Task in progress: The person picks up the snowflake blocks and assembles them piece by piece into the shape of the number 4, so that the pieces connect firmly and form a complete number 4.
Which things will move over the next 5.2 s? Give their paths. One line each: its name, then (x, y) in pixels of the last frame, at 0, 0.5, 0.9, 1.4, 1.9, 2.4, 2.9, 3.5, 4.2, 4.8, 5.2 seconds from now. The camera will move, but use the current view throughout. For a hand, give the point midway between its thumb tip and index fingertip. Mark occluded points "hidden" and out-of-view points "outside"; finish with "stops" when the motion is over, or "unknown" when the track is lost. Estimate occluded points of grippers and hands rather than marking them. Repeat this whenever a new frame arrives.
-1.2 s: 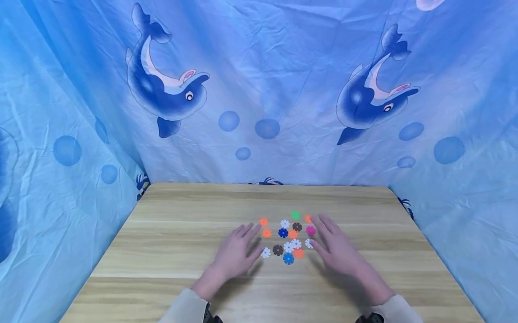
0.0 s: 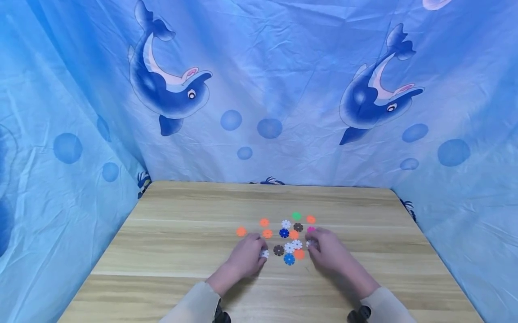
white snowflake block: (265, 254) (265, 254) (264, 252) (261, 242) (256, 213) (270, 207) (277, 211) (274, 209) (263, 203) (263, 204) (264, 208)
pink snowflake block: (312, 231) (312, 231) (315, 229) (319, 233) (314, 212) (289, 207) (283, 211) (281, 211) (273, 203) (273, 205) (274, 208)
left hand: (261, 258) (261, 257) (261, 256) (259, 244) (254, 214) (267, 207) (272, 212) (271, 211) (259, 206) (259, 208) (260, 210)
right hand: (304, 245) (306, 235) (310, 233) (315, 239) (311, 215) (287, 212) (282, 218) (280, 220) (295, 225) (293, 252) (292, 260)

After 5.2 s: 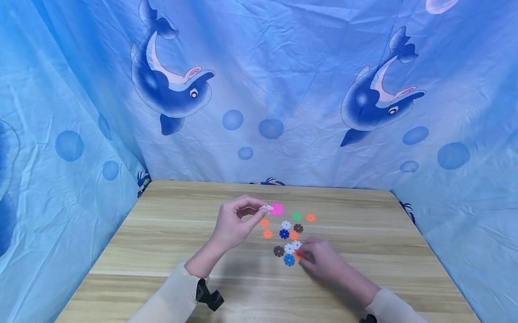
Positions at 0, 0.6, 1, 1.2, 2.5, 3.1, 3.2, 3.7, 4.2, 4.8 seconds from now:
white snowflake block: (267, 208) (269, 208) (268, 207) (270, 207) (276, 213) (277, 212) (276, 212) (272, 209) stops
pink snowflake block: (277, 209) (279, 210) (278, 209) (279, 209) (287, 215) (287, 214) (286, 214) (281, 211) stops
orange snowflake block: (298, 256) (300, 253) (304, 231) (306, 219) (298, 215) (298, 213) (297, 212) (293, 210) stops
left hand: (263, 211) (265, 211) (263, 210) (265, 210) (273, 216) (274, 215) (272, 215) (267, 212) stops
right hand: (293, 261) (292, 257) (299, 235) (303, 221) (293, 217) (292, 215) (293, 213) (304, 220) (306, 235) (304, 246)

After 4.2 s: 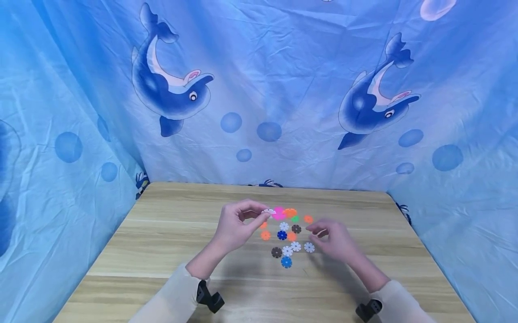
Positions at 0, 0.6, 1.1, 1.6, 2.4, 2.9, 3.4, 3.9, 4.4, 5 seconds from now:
orange snowflake block: (291, 213) (291, 215) (293, 217) (293, 217) (294, 216) (293, 216) (293, 216) (293, 214) (291, 213) (280, 211)
white snowflake block: (309, 248) (309, 248) (309, 248) (314, 237) (307, 216) (302, 215) (300, 215) (299, 214) (298, 214) (291, 212)
left hand: (265, 215) (266, 216) (269, 219) (268, 219) (269, 218) (268, 218) (269, 218) (269, 217) (279, 217) (267, 214)
right hand: (304, 237) (302, 247) (303, 252) (309, 239) (308, 222) (302, 222) (300, 223) (299, 222) (297, 220) (301, 216)

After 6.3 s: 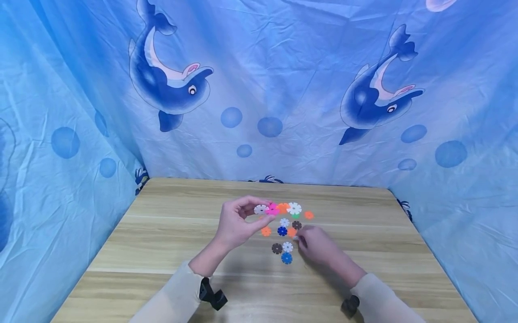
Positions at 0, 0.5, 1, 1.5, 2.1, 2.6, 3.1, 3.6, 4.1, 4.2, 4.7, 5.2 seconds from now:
white snowflake block: (261, 209) (262, 208) (261, 207) (263, 208) (265, 209) (262, 211) (253, 208) stops
pink snowflake block: (272, 209) (273, 207) (272, 206) (275, 208) (276, 208) (273, 213) (263, 210) stops
orange snowflake block: (282, 208) (283, 206) (282, 205) (285, 209) (287, 209) (283, 211) (273, 207) stops
white snowflake block: (295, 208) (295, 207) (294, 206) (296, 209) (298, 209) (294, 211) (284, 209) stops
white snowflake block: (297, 239) (307, 219) (311, 206) (308, 208) (309, 209) (306, 212) (297, 210) stops
orange snowflake block: (292, 232) (292, 232) (292, 232) (292, 232) (292, 232) (292, 232) (292, 232) (292, 232) (292, 232) (292, 236) (297, 237) (307, 213)
left hand: (268, 213) (268, 211) (267, 211) (270, 213) (272, 213) (279, 214) (271, 211) stops
right hand: (293, 244) (305, 221) (311, 206) (308, 209) (308, 212) (304, 215) (303, 209) (294, 222) (287, 237) (287, 238) (290, 240) (299, 217)

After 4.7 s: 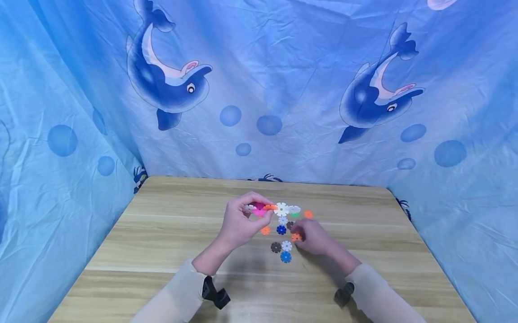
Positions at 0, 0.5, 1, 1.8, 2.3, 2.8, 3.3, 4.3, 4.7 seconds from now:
orange snowflake block: (296, 237) (306, 213) (302, 207) (300, 207) (302, 210) (304, 208) (301, 211) stops
right hand: (289, 240) (298, 216) (301, 214) (299, 216) (300, 216) (305, 207) (302, 208) (286, 228) (286, 233)

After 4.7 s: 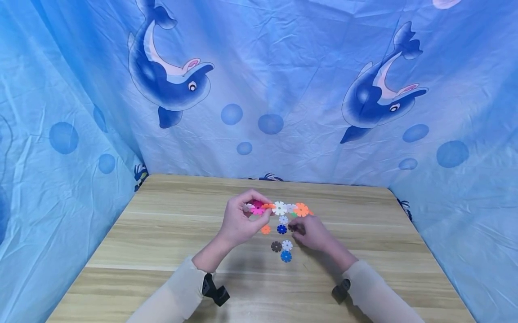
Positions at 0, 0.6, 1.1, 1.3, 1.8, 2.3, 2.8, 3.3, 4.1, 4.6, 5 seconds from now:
white snowflake block: (248, 207) (248, 206) (247, 204) (247, 204) (247, 204) (249, 206) (250, 206) (250, 205) (258, 209) (269, 215) (268, 213)
pink snowflake block: (258, 209) (257, 208) (256, 205) (256, 205) (256, 205) (258, 207) (258, 208) (258, 208) (267, 211) (276, 213) (275, 208)
orange snowflake block: (269, 206) (268, 205) (267, 202) (267, 202) (266, 202) (268, 204) (268, 204) (268, 204) (278, 208) (283, 208) (280, 203)
white snowflake block: (279, 208) (279, 208) (277, 204) (277, 203) (277, 204) (279, 206) (279, 206) (280, 207) (289, 207) (293, 204) (288, 196)
white snowflake block: (291, 208) (290, 207) (288, 204) (288, 203) (287, 203) (290, 204) (290, 205) (291, 206) (298, 204) (301, 199) (295, 191)
orange snowflake block: (301, 210) (301, 209) (298, 205) (299, 204) (298, 203) (300, 205) (300, 206) (300, 208) (308, 201) (310, 194) (302, 188)
brown snowflake block: (294, 227) (300, 226) (313, 202) (313, 203) (312, 202) (312, 205) (312, 207) (312, 209) (320, 199) (320, 191) (311, 182)
left hand: (266, 210) (265, 210) (264, 207) (264, 205) (264, 206) (266, 207) (266, 209) (266, 210) (275, 213) (277, 216) (275, 210)
right hand: (286, 232) (294, 229) (310, 201) (310, 201) (311, 201) (310, 204) (309, 207) (310, 208) (315, 198) (316, 188) (314, 184)

